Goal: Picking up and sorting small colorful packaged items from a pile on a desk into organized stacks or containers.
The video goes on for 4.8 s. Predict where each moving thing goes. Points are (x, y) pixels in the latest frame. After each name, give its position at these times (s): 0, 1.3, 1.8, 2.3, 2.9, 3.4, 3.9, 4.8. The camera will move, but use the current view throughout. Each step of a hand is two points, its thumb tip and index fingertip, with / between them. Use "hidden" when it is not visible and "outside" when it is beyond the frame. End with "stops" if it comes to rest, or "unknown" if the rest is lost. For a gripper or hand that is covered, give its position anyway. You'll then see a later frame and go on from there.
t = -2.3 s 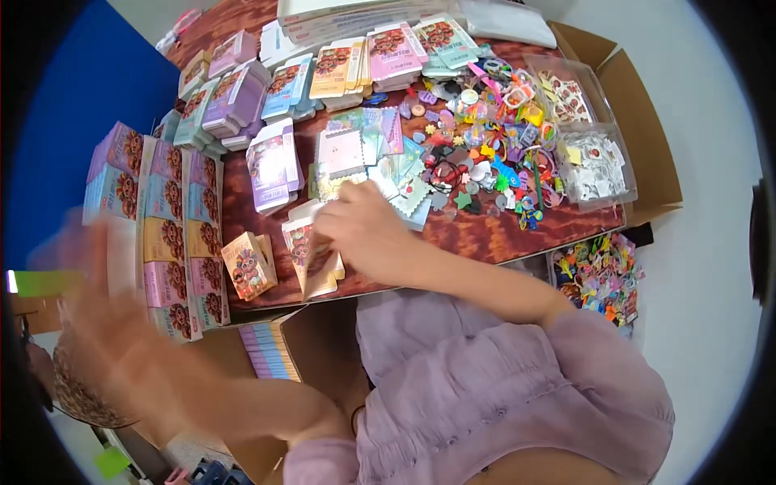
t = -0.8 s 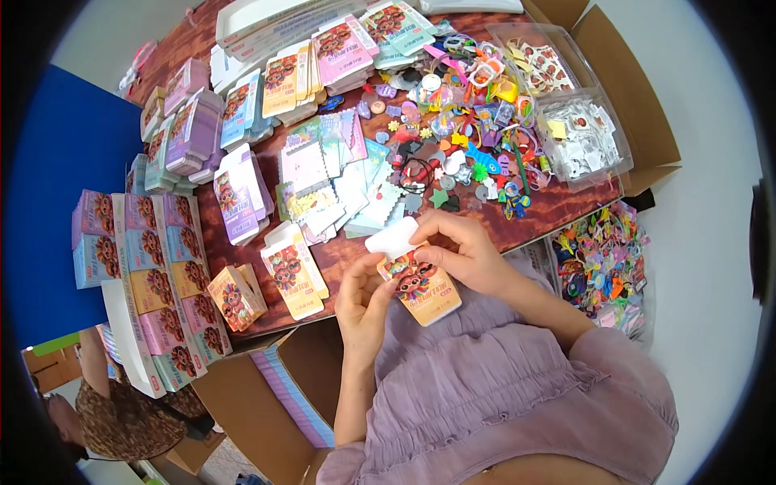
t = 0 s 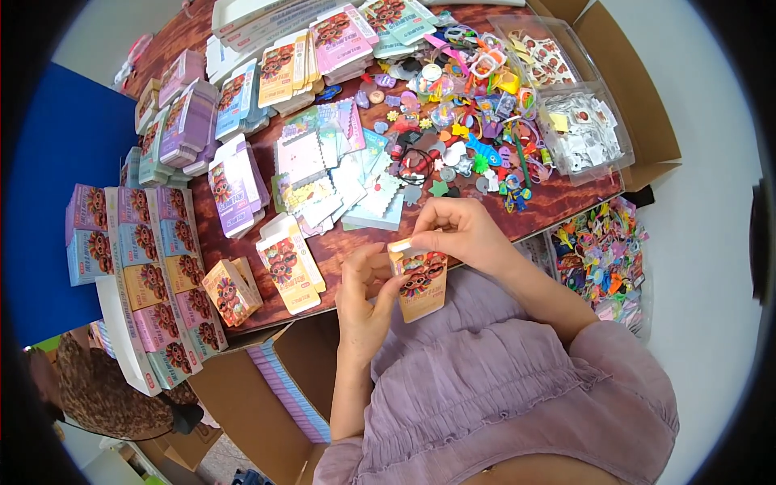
orange cartoon carton: (420, 281) (342, 250) (346, 254) (382, 253) (379, 247) (376, 239) (379, 242) (388, 253)
pale pink scalloped card: (299, 156) (313, 150) (351, 163) (393, 225) (389, 236) (383, 228) (385, 230) (405, 230)
small red trinket: hidden hidden hidden hidden hidden (411, 158) (409, 163) (410, 230)
left hand: (399, 276)/(375, 247) (371, 273)/(323, 240) (370, 271)/(321, 243) (391, 269)/(361, 222) (391, 269)/(353, 227) (387, 263)/(347, 224) (393, 264)/(352, 225) (407, 266)/(376, 224)
right hand: (415, 244)/(419, 241) (320, 144)/(319, 123) (376, 140)/(380, 146) (403, 238)/(408, 231) (422, 157)/(423, 152) (421, 153)/(418, 151) (415, 160)/(411, 158) (413, 236)/(417, 219)

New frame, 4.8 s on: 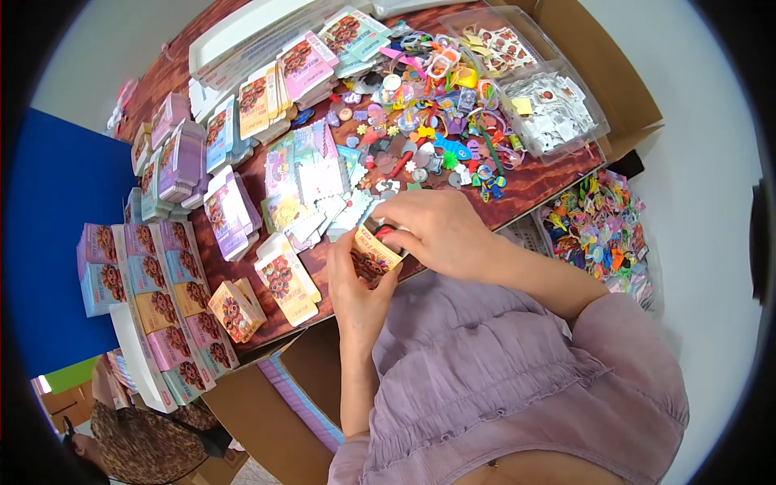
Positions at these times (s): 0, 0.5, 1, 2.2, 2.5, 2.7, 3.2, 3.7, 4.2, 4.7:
orange cartoon carton: (373, 257) (386, 243) (395, 230) (399, 236) (399, 228) (404, 227) (368, 236) (404, 256) (410, 257) (401, 269)
pale pink scalloped card: (381, 234) (389, 234) (397, 224) (401, 229) (406, 220) (409, 215) hidden hidden hidden hidden
yellow-backed sticker: (523, 105) (523, 105) (523, 105) (544, 108) (544, 97) (435, 182) hidden hidden hidden hidden
left hand: (393, 268)/(358, 232) (394, 265)/(359, 229) (402, 258)/(370, 214) (404, 265)/(370, 221) (403, 259)/(369, 219) (413, 246)/(376, 213) (403, 248)/(350, 227) (394, 266)/(368, 231) (396, 264)/(373, 234) (391, 270)/(379, 241)
right hand: (389, 237)/(390, 221) (465, 177)/(469, 174) (535, 124)/(544, 123) (543, 113)/(542, 103) (535, 108)/(535, 103) (441, 190)/(433, 165) (403, 231)/(398, 212) (417, 221)/(400, 212) (409, 225)/(409, 224) (420, 246)/(405, 239)

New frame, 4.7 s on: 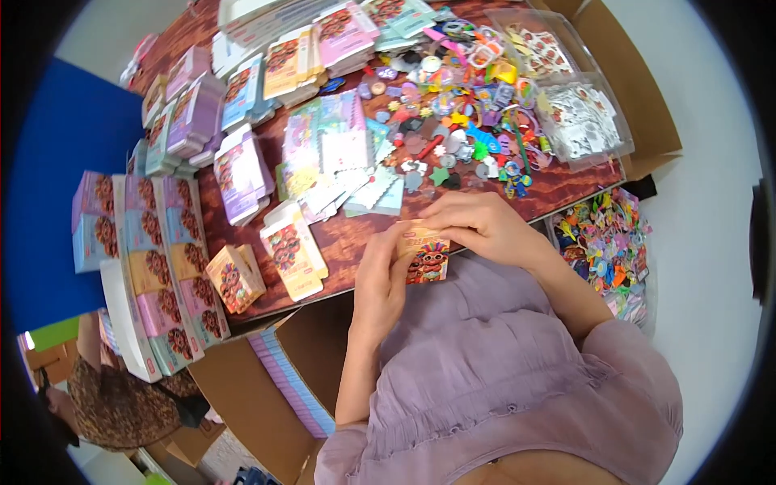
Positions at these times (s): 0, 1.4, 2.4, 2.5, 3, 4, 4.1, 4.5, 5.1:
orange cartoon carton: (424, 253) (224, 277) stops
orange cartoon carton: (293, 252) (383, 255) (414, 256) (407, 256) (417, 266) (336, 244) (349, 237) (361, 235) (369, 250)
pink and purple scalloped card: (344, 150) (344, 150) (344, 150) (344, 150) (344, 150) (367, 135) (361, 136) (385, 125) (415, 237)
left hand: (408, 254)/(401, 222) (390, 259)/(389, 232) (391, 259)/(373, 225) (390, 260)/(369, 228) (398, 266)/(371, 226) (373, 258)/(328, 226) (382, 257)/(338, 228) (382, 253)/(334, 222) (378, 267)/(356, 221)
right hand: (442, 233)/(429, 224) (389, 217)/(367, 208) (409, 214)/(401, 195) (412, 219)/(401, 207) (409, 228)/(409, 227) (372, 169)/(376, 155) (372, 154)/(375, 139) (405, 128)/(408, 125) (414, 224)/(416, 217)

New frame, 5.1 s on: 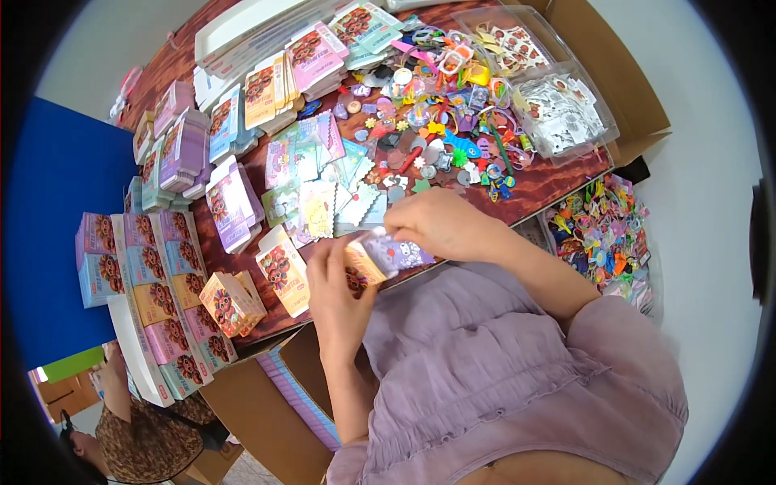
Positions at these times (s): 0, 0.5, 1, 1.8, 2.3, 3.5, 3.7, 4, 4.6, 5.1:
orange cartoon carton: (361, 266) (364, 256) (367, 252) (371, 251) (378, 237) (371, 235) (355, 246) (362, 231) (371, 227) (382, 229)
pink and purple scalloped card: (395, 252) (368, 248) (373, 244) (374, 243) (382, 227) hidden hidden (374, 220) (386, 215) (394, 218)
left hand: (371, 282)/(344, 239) (379, 274)/(341, 237) (384, 273)/(344, 234) (387, 272)/(347, 232) (393, 256)/(350, 220) (398, 243)/(353, 216) (385, 247)/(344, 221) (387, 244)/(344, 218) (399, 243)/(357, 212) (406, 251)/(365, 215)
right hand: (400, 237)/(402, 230) (416, 169)/(413, 160) (427, 128)/(423, 118) (434, 115)/(429, 103) (431, 115)/(436, 106) (380, 227)/(374, 214) (380, 239)/(364, 220) (444, 187)/(434, 173) (574, 105)/(573, 102) (568, 117)/(564, 113)

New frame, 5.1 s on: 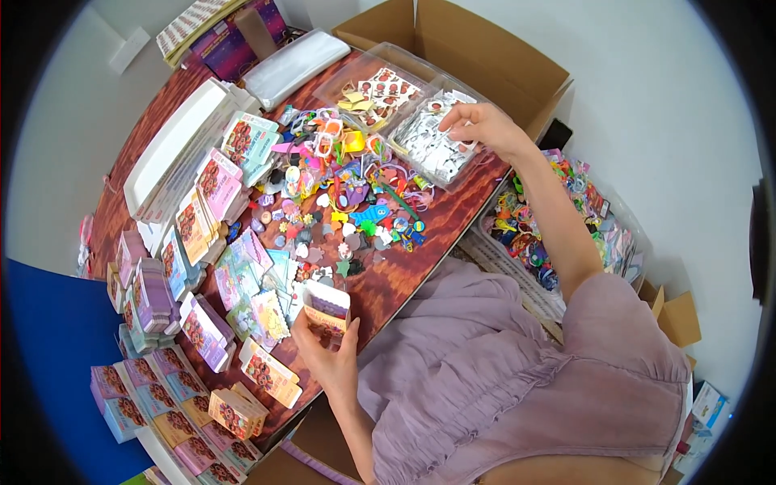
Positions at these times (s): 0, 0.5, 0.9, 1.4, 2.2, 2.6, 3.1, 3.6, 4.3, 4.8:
orange cartoon carton: (326, 314) (334, 317) (334, 316) (347, 316) (342, 325) (316, 341) (327, 331) (345, 338) (356, 338) (359, 345)
pink and purple scalloped card: (327, 304) (336, 306) (336, 305) (348, 299) (326, 315) (316, 323) (306, 315) hidden hidden hidden
small white cartoon sticker: hidden (470, 127) (462, 123) (354, 265) (327, 301) hidden hidden hidden hidden hidden
left hand: (355, 324)/(308, 308) (360, 326)/(314, 308) (362, 326)/(315, 307) (368, 318)/(319, 306) (362, 325)/(314, 317) (343, 329)/(294, 331) (333, 342)/(288, 332) (340, 343)/(308, 327) (353, 347)/(310, 322) (353, 351)/(323, 324)
right hand: (450, 134)/(446, 132) (465, 135)/(466, 131) (459, 136)/(460, 131) (350, 284)/(350, 277) (334, 302)/(339, 295) (319, 326)/(309, 317) (325, 305)/(316, 297) (340, 310)/(330, 310) (347, 309)/(349, 310) (363, 320)/(353, 315)

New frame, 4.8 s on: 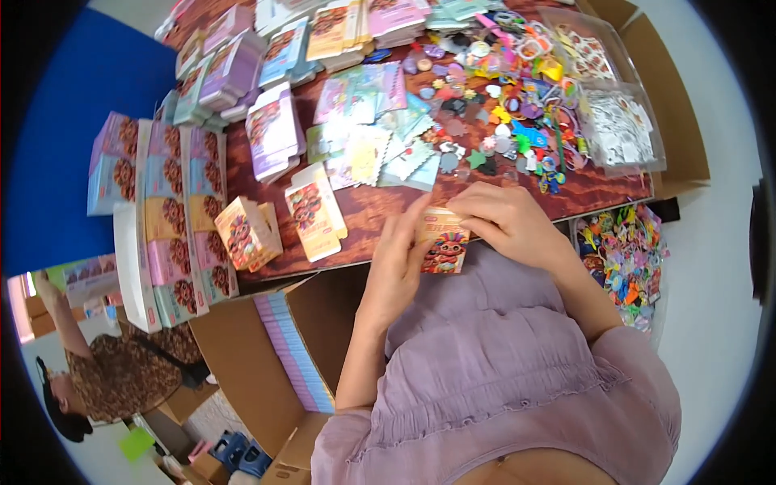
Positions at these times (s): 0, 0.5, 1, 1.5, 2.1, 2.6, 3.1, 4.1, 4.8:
orange cartoon carton: (443, 241) (454, 245) (450, 250) (443, 241) (442, 250) (433, 252) (226, 225) (225, 239) (225, 239)
orange cartoon carton: (314, 215) (314, 215) (314, 215) (314, 215) (314, 215) (314, 215) (312, 218) (329, 214) (430, 223)
left hand: (428, 244)/(422, 197) (438, 247)/(432, 201) (432, 249)/(428, 202) (426, 246)/(422, 207) (426, 252)/(422, 206) (416, 254)/(413, 222) (238, 221)/(208, 217) (373, 238)/(360, 205) (406, 236)/(389, 197)
right hand: (467, 220)/(459, 209) (469, 210)/(469, 210) (470, 220)/(467, 214) (473, 218)/(460, 200) (483, 229)/(472, 221) (454, 235)/(451, 224) (323, 226)/(315, 206) (360, 228)/(354, 216) (443, 188)/(440, 178)

